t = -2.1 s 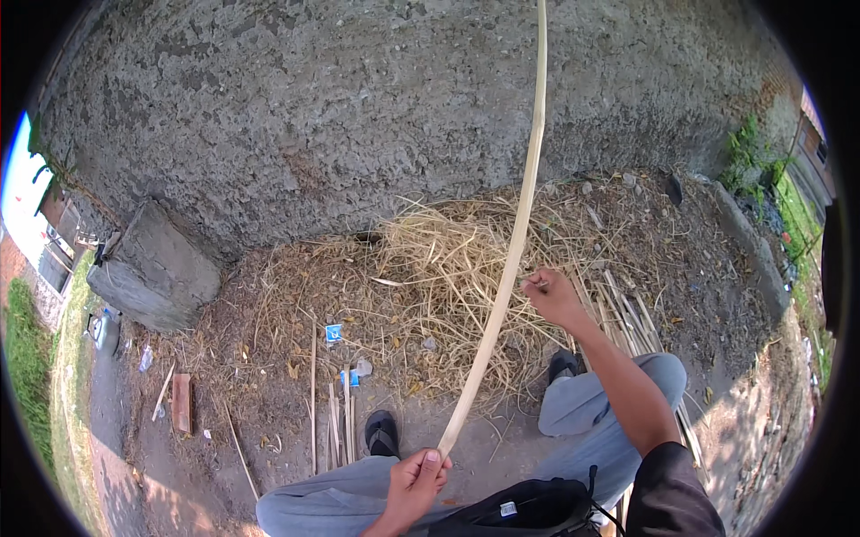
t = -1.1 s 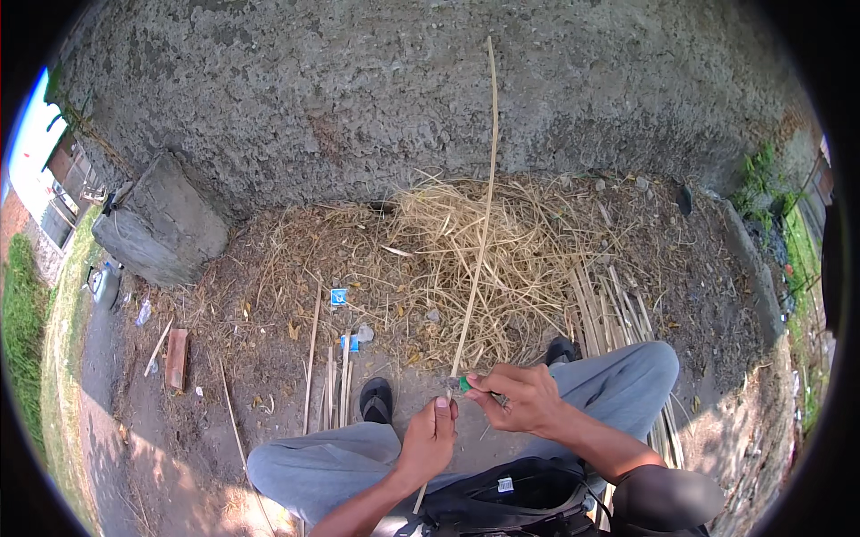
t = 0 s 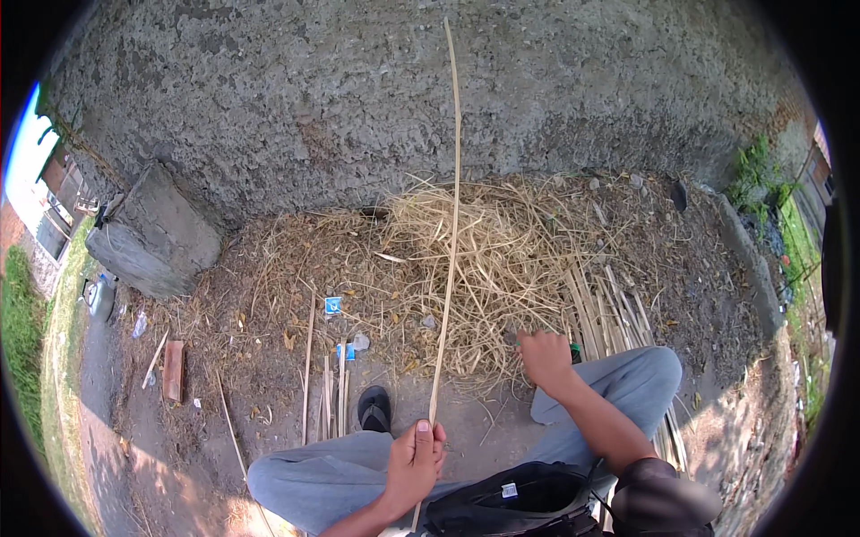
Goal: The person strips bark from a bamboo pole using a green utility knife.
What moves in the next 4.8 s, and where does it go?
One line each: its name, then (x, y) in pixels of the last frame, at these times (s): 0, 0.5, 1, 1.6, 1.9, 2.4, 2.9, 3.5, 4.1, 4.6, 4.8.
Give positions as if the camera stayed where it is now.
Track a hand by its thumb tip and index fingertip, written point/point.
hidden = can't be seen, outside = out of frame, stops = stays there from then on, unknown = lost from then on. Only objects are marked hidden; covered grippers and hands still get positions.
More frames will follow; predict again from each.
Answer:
long thin bamboo strip: (451, 275) (464, 303) (467, 304) (462, 307) (463, 312) (497, 289) (479, 307) (478, 310) (464, 311) (475, 304) (482, 308)
green utility knife: (554, 348) (519, 354) (474, 413) (469, 408) (481, 376) (516, 386) (483, 410) (494, 354) (472, 356) (497, 301) (520, 263)
left hand: (426, 423)/(442, 442) (434, 426)/(448, 447) (436, 425)/(451, 446) (434, 428)/(442, 446) (440, 429)/(449, 449) (452, 427)/(462, 449) (448, 419)/(458, 441) (445, 419)/(454, 441) (432, 414)/(443, 438) (428, 433)/(435, 455) (414, 452)/(419, 472)
right hand: (516, 353)/(524, 346) (510, 352)/(515, 347) (472, 421)/(478, 412) (466, 416)/(468, 406) (485, 374)/(492, 368) (509, 384)/(518, 380) (478, 417)/(486, 410) (478, 378)/(485, 371) (468, 358)/(474, 350) (491, 306)/(498, 304) (512, 263)/(518, 264)

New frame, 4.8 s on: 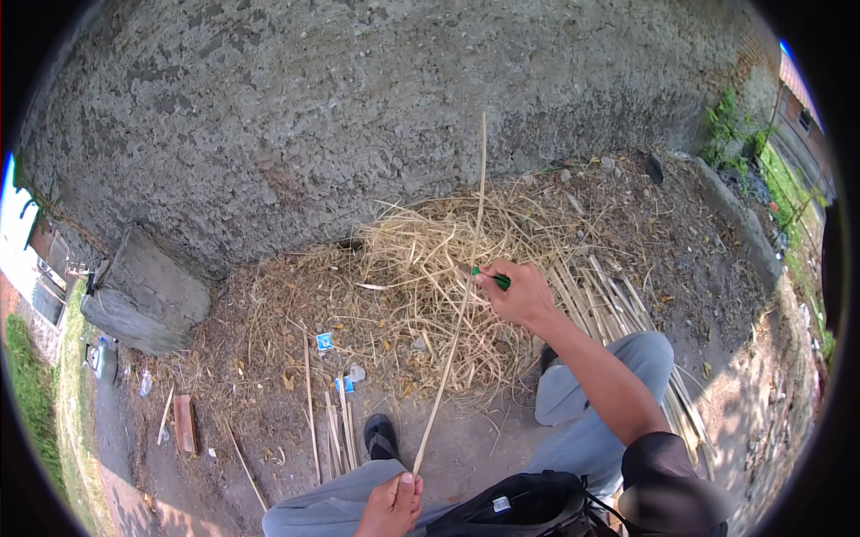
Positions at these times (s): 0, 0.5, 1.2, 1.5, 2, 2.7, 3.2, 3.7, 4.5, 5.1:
long thin bamboo strip: (457, 329) (465, 348) (434, 307) (441, 321) (452, 321) (442, 320) (457, 330) (452, 348) (440, 370) (435, 381)
green utility knife: (489, 277) (554, 247) (467, 426) (464, 429) (470, 419) (462, 377) (486, 304) (494, 266) (474, 291) (466, 298)
left hand: (410, 477)/(419, 495) outside (421, 473)/(425, 480) (433, 456)/(437, 457) (435, 441)/(448, 442) (428, 449)/(443, 452) (418, 503)/(432, 516) outside outside outside
right hand: (480, 279)/(487, 278) (538, 247)/(542, 250) (461, 434)/(470, 423) (458, 438)/(465, 427) (463, 427)/(471, 420) (454, 382)/(461, 376) (474, 310)/(484, 309) (485, 265)/(493, 266) (464, 291)/(471, 288) (458, 296)/(465, 292)

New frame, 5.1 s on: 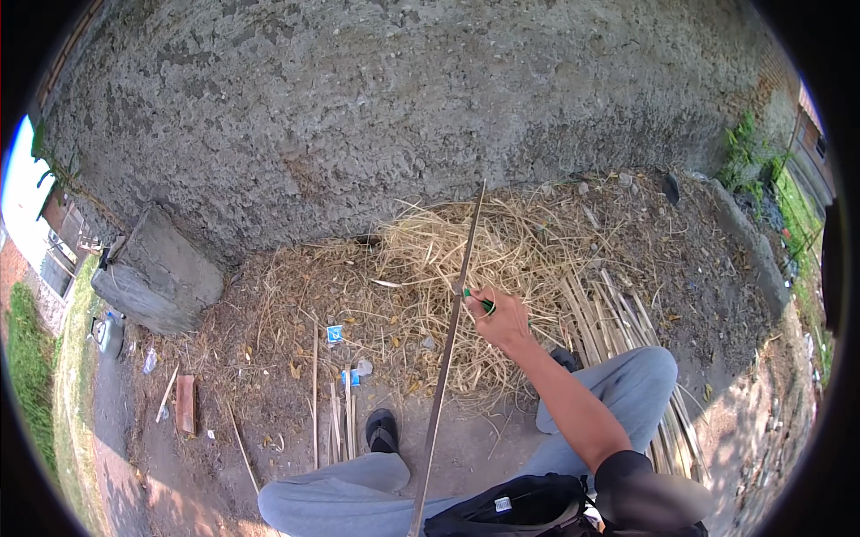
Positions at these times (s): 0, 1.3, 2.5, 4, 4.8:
long thin bamboo strip: (442, 379) (429, 396) (428, 418) (426, 422) (418, 415)
green utility knife: (478, 301) (535, 238) (524, 251) (533, 235) (462, 329)
left hand: outside outside outside (367, 534)/(321, 498) (412, 417)/(427, 425)
right hand: (472, 298)/(478, 295) (525, 235)/(533, 241) (515, 249)/(524, 239) (522, 240)/(522, 247) (473, 336)/(471, 312)

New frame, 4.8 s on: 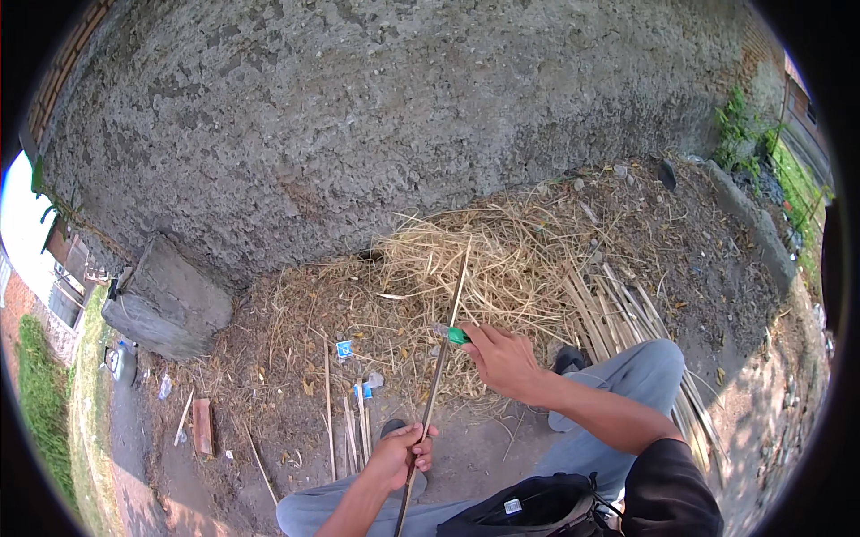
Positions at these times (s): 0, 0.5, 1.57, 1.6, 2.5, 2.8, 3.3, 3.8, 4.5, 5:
long thin bamboo strip: (426, 423) (432, 423) (442, 441) (440, 440) (430, 447) (441, 441) (456, 432) (457, 431) (461, 414) (467, 408)
green utility knife: (461, 337) (479, 309) (493, 319) (485, 331) (474, 379) (478, 369) (494, 343) (494, 344) (480, 359) (484, 357)
left hand: (420, 425)/(435, 432) (423, 433)/(434, 445) (431, 455)/(437, 471) (429, 455)/(435, 471) (431, 431)/(446, 429) (435, 425)/(453, 424) (446, 439)/(458, 439) (448, 443)/(461, 445) (462, 447)/(458, 437) (463, 438)/(460, 436)
right hand: (472, 343)/(469, 320) (480, 317)/(489, 302) (490, 331)/(501, 326) (487, 333)/(498, 328) (447, 385)/(450, 385) (449, 379)/(455, 377) (467, 350)/(473, 350) (469, 348)/(475, 349) (458, 365)/(463, 371) (464, 359)/(465, 366)

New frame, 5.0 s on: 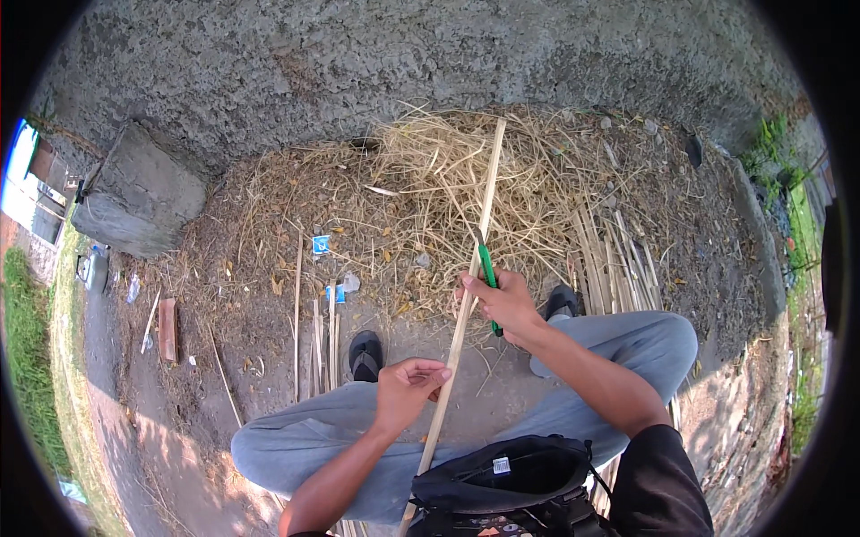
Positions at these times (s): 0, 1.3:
long thin bamboo strip: (458, 338) (457, 292)
green utility knife: (489, 279) (502, 251)
right hand: (466, 278)/(465, 286) (508, 267)/(509, 237)

